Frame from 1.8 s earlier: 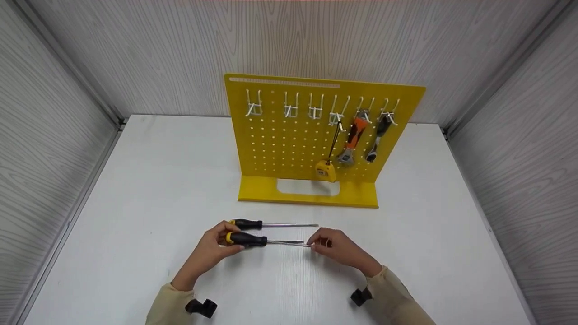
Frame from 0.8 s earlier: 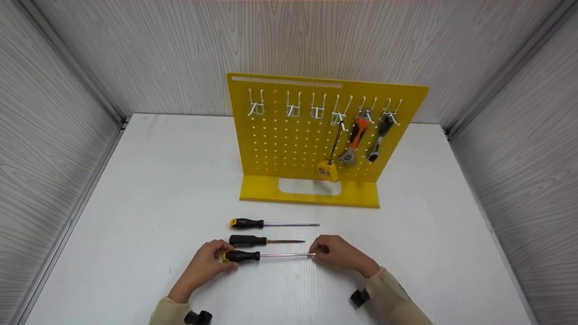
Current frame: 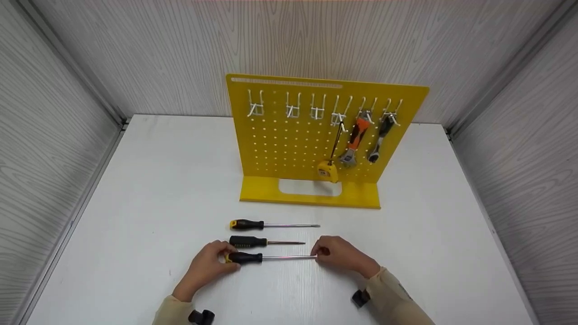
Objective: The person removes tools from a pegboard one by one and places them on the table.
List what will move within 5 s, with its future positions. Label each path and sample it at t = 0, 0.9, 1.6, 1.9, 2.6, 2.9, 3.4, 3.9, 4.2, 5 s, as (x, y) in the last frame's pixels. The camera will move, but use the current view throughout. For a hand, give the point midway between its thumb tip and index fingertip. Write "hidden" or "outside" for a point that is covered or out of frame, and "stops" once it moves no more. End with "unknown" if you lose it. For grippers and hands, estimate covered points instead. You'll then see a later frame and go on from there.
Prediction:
screwdriver with black and yellow handle: (259, 258) (259, 259) (277, 258) stops
left hand: (236, 256) (233, 254) (222, 243) (221, 230) (237, 193) (253, 177) (289, 162) (317, 151) (326, 142) (334, 136)
right hand: (312, 252) (312, 252) (322, 241) (334, 228) (358, 204) (357, 195) (344, 182) (333, 174) (330, 172) (324, 172)

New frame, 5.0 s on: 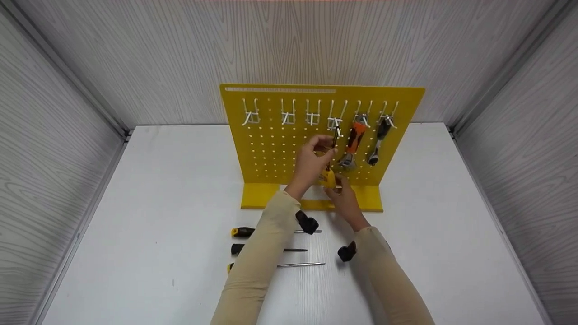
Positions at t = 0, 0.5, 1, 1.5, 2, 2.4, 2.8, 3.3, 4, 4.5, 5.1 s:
yellow tape measure with black strap: (329, 179) (328, 182) (329, 190) (330, 196) (334, 198) (339, 200) (351, 200) (370, 203) (384, 211) (387, 215) (393, 220)
left hand: (332, 141) (331, 143) (333, 146) (332, 148) (334, 150) (337, 152) (342, 159) (344, 167) (338, 182) (335, 192) (332, 205)
right hand: (325, 176) (324, 179) (325, 187) (327, 194) (330, 195) (335, 196) (348, 198) (365, 201) (381, 205) (385, 208) (393, 211)

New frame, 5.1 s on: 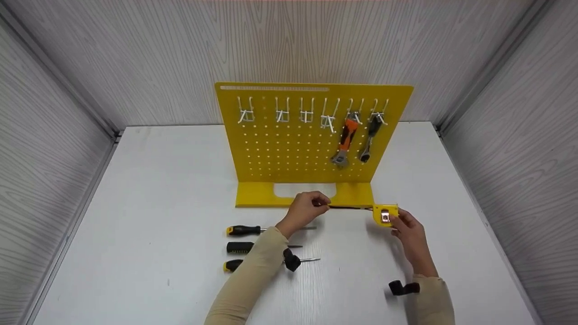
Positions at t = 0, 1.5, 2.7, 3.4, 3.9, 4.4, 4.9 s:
left hand: (326, 201) (319, 213) (317, 216) (315, 199) (318, 181) (331, 158) (337, 143)
right hand: (386, 206) (389, 210) (391, 214) (395, 204) (380, 196) (359, 183) (343, 169)

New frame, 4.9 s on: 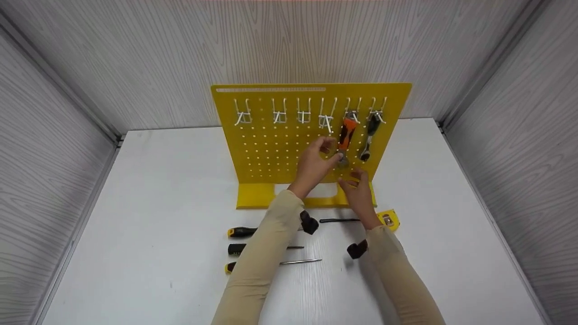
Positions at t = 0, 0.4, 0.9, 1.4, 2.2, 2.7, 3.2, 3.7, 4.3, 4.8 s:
adjustable wrench with orange handle: (345, 139) (345, 139) (344, 140) (344, 142) (345, 150) (348, 152) (350, 152) (353, 155) (351, 162) (351, 173)
left hand: (336, 143) (335, 137) (340, 137) (340, 139) (341, 143) (344, 147) (344, 149) (347, 152) (347, 158) (346, 168)
right hand: (343, 168) (340, 163) (341, 159) (339, 163) (340, 175) (344, 180) (347, 180) (349, 182) (351, 188) (360, 199)

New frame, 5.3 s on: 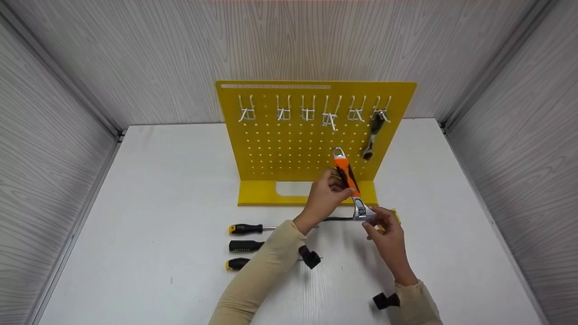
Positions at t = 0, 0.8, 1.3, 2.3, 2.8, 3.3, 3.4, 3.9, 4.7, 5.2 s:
adjustable wrench with orange handle: (351, 185) (354, 212) (358, 223) (364, 242) stops
left hand: (346, 179) (336, 193) (335, 208) (338, 238) (337, 240) (336, 239) (336, 239) (336, 241) (337, 241) (340, 230)
right hand: (363, 211) (377, 225) (387, 226) (395, 233) (394, 233) (392, 233) (392, 233) (392, 233) (393, 232) (400, 222)

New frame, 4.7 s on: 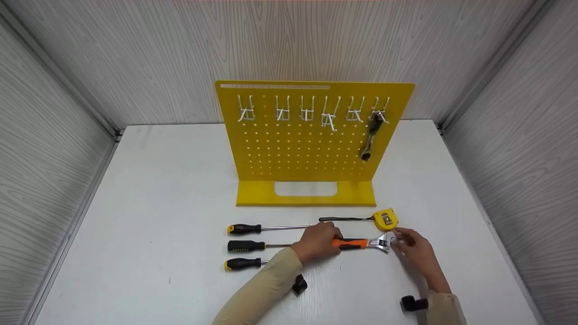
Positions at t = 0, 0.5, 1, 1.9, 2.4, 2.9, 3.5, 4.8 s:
ratchet wrench with dark handle: (371, 136) (371, 136) (371, 136) (371, 136) (371, 136) (371, 135) (372, 138) (382, 151)
left hand: (335, 241) (338, 230) (353, 191) (363, 151) (365, 136) (370, 124) (371, 125) (381, 135)
right hand: (391, 232) (398, 223) (397, 200) (370, 168) (361, 155) (361, 150) (359, 154) (364, 169)

